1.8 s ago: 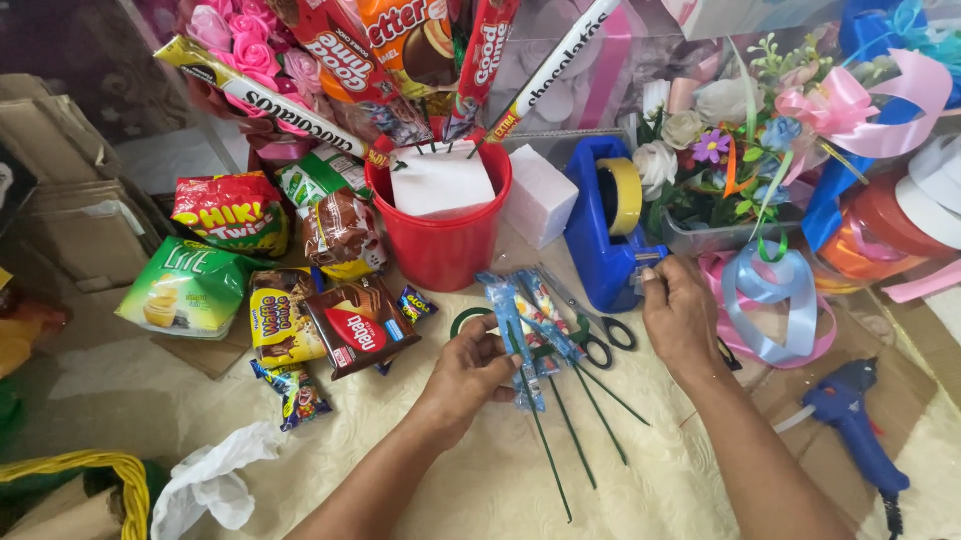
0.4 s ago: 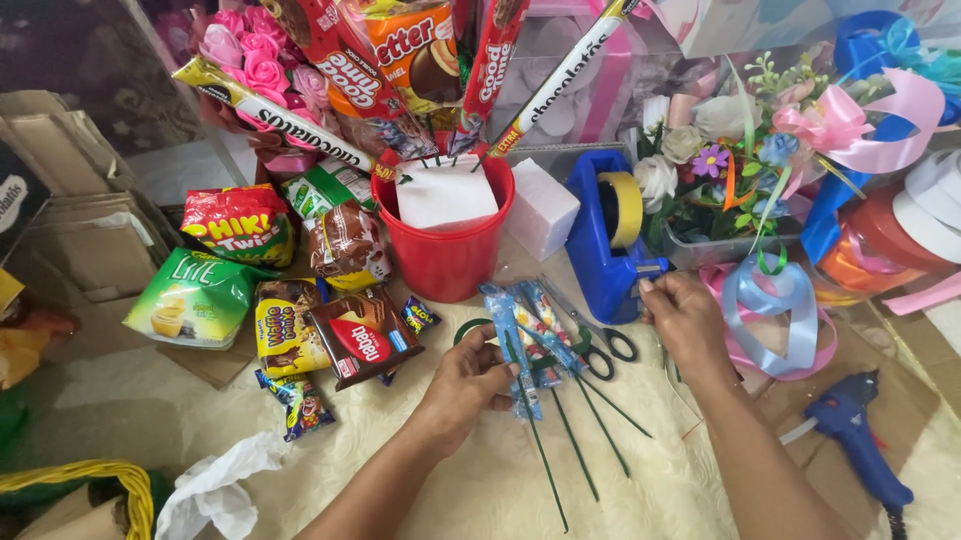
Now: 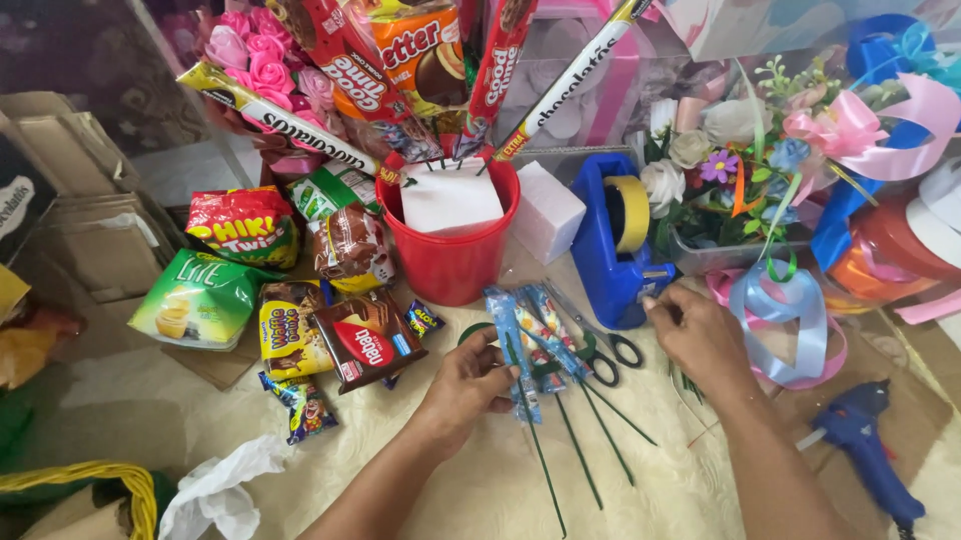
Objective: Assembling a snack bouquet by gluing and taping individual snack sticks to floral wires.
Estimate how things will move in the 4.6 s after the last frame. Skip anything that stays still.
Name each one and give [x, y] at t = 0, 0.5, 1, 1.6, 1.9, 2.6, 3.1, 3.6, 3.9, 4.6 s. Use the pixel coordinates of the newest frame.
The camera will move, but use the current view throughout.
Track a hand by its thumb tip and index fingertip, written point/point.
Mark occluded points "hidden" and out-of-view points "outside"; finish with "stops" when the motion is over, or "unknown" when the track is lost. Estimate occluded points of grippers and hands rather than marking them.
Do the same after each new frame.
blue snack stick on green floral wire: [515, 357] [532, 378] [536, 399] [541, 410] [543, 413] [546, 417] [546, 420] [545, 425] [551, 426] [544, 420]
left hand: [517, 368]/[519, 335] [533, 383]/[540, 347] [526, 399]/[549, 375] [533, 411]/[566, 387] [533, 412]/[566, 390] [547, 426]/[575, 392] [546, 426]/[568, 388] [548, 434]/[570, 398] [554, 441]/[570, 397] [550, 422]/[555, 345]
right hand: [644, 302]/[657, 323] [602, 357]/[618, 371] [590, 379]/[575, 378] [592, 387]/[577, 383] [588, 393]/[574, 382] [578, 396]/[561, 371] [575, 385]/[555, 356] [580, 388]/[549, 384] [575, 401]/[546, 388] [560, 414]/[541, 381]

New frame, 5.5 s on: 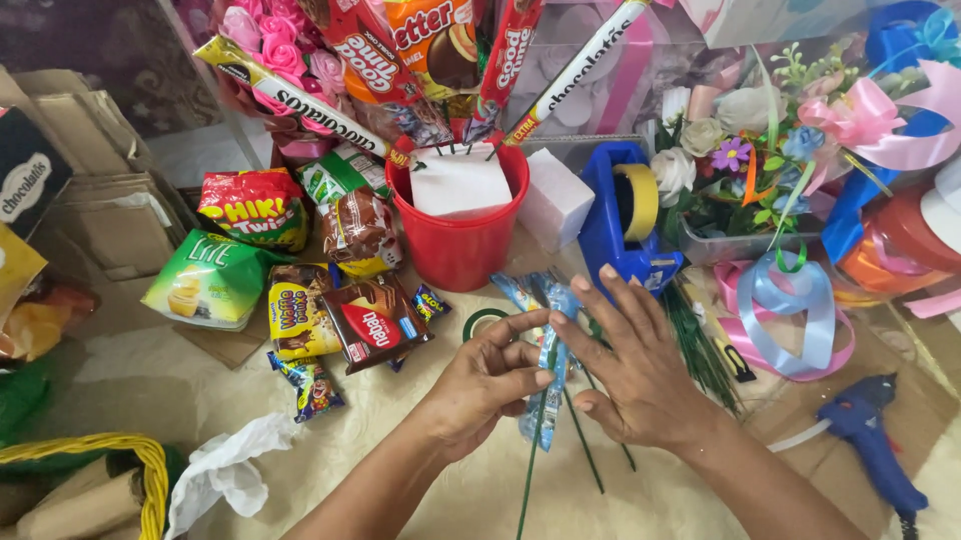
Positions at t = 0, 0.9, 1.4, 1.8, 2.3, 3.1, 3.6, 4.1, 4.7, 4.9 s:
blue snack stick on green floral wire: [548, 368] [520, 323] [514, 319] [514, 314] [576, 281] [565, 276] [563, 277] stops
left hand: [551, 373]/[555, 318] [537, 348]/[536, 332] [539, 349]/[521, 349] [541, 336]/[538, 325] [606, 304]/[599, 295] [593, 299]/[588, 283] [588, 299]/[586, 283] [587, 297]/[584, 281] [587, 290]/[583, 281] [582, 291]/[572, 290]
right hand: [580, 403]/[556, 316] [562, 393]/[544, 398] [588, 371]/[573, 373] [660, 240]/[668, 260] [663, 237]/[667, 244] [670, 276]/[660, 290] [665, 278]/[659, 289] [655, 282]/[653, 297] [658, 298]/[662, 306] [677, 294]/[662, 304]

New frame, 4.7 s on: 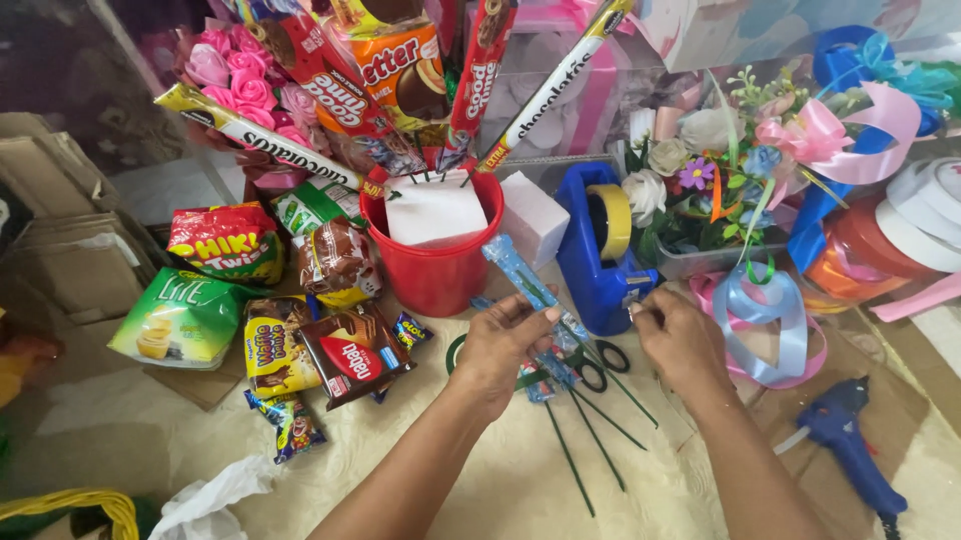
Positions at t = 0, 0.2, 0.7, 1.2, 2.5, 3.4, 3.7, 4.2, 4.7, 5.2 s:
blue snack stick on green floral wire: [533, 293] [535, 290] [530, 298] [529, 304] [534, 314] [534, 321] [542, 326] [545, 331] [542, 329] [544, 322]
left hand: [564, 308]/[559, 298] [559, 309]/[550, 308] [558, 304]/[549, 308] [560, 308]/[553, 310] [568, 310]/[554, 316] [572, 320]/[558, 313] [583, 327]/[568, 323] [590, 334]/[575, 331] [590, 336]/[570, 325] [586, 333]/[575, 319]
right hand: [635, 310]/[639, 318] [651, 307]/[638, 318] [613, 352]/[593, 346] [605, 348]/[585, 339] [615, 340]/[601, 330] [616, 340]/[606, 308] [616, 336]/[613, 302] [626, 338]/[642, 331] [617, 338]/[606, 319] [615, 348]/[600, 328]

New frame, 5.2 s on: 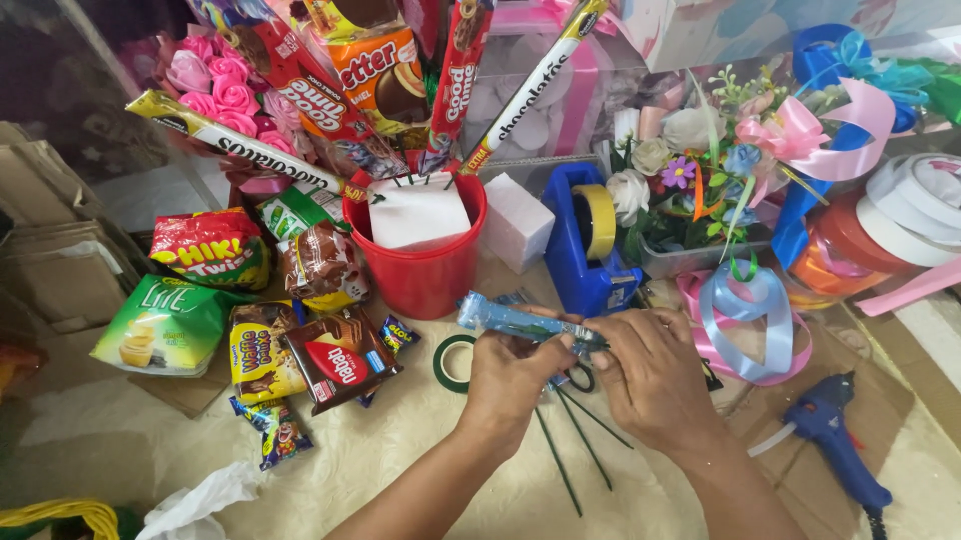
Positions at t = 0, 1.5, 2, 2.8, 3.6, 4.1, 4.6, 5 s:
left hand: [571, 335]/[561, 322] [553, 322]/[546, 295] [543, 322]/[540, 306] [544, 323]/[545, 308] [545, 328]/[546, 310] [540, 327]/[541, 308] [543, 330]/[542, 311] [544, 335]/[545, 313]
right hand: [600, 350]/[587, 331] [589, 356]/[606, 349] [639, 279]/[637, 263] [620, 256]/[625, 272] [621, 292]/[620, 306] stops

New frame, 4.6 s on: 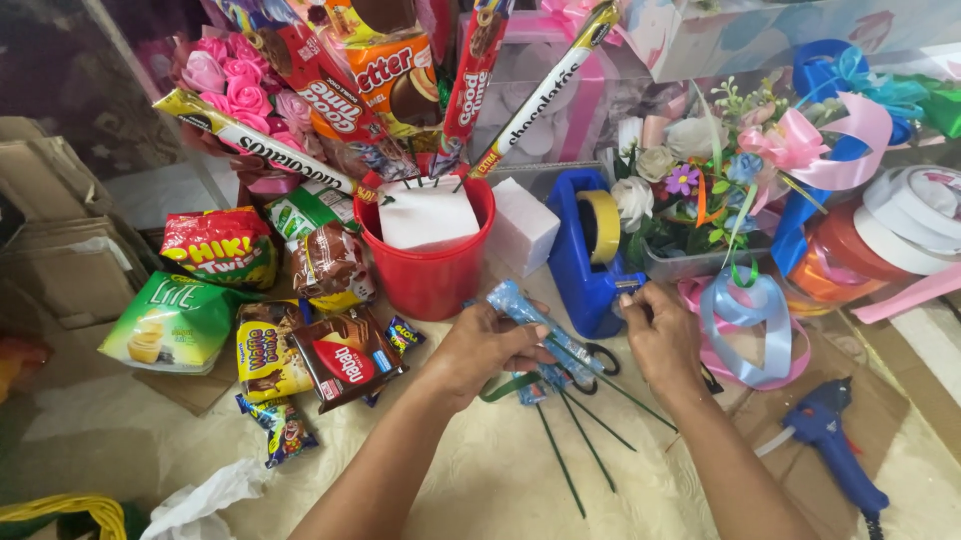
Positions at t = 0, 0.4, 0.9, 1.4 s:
blue snack stick on green floral wire: [547, 330] [545, 328] [533, 321] [536, 313]
left hand: [549, 331]/[547, 313] [550, 335]/[550, 315] [539, 322]/[537, 307] [544, 311]/[539, 308]
right hand: [625, 299]/[628, 314] [626, 302]/[629, 312] [647, 321]/[648, 324] [580, 343]/[575, 341]

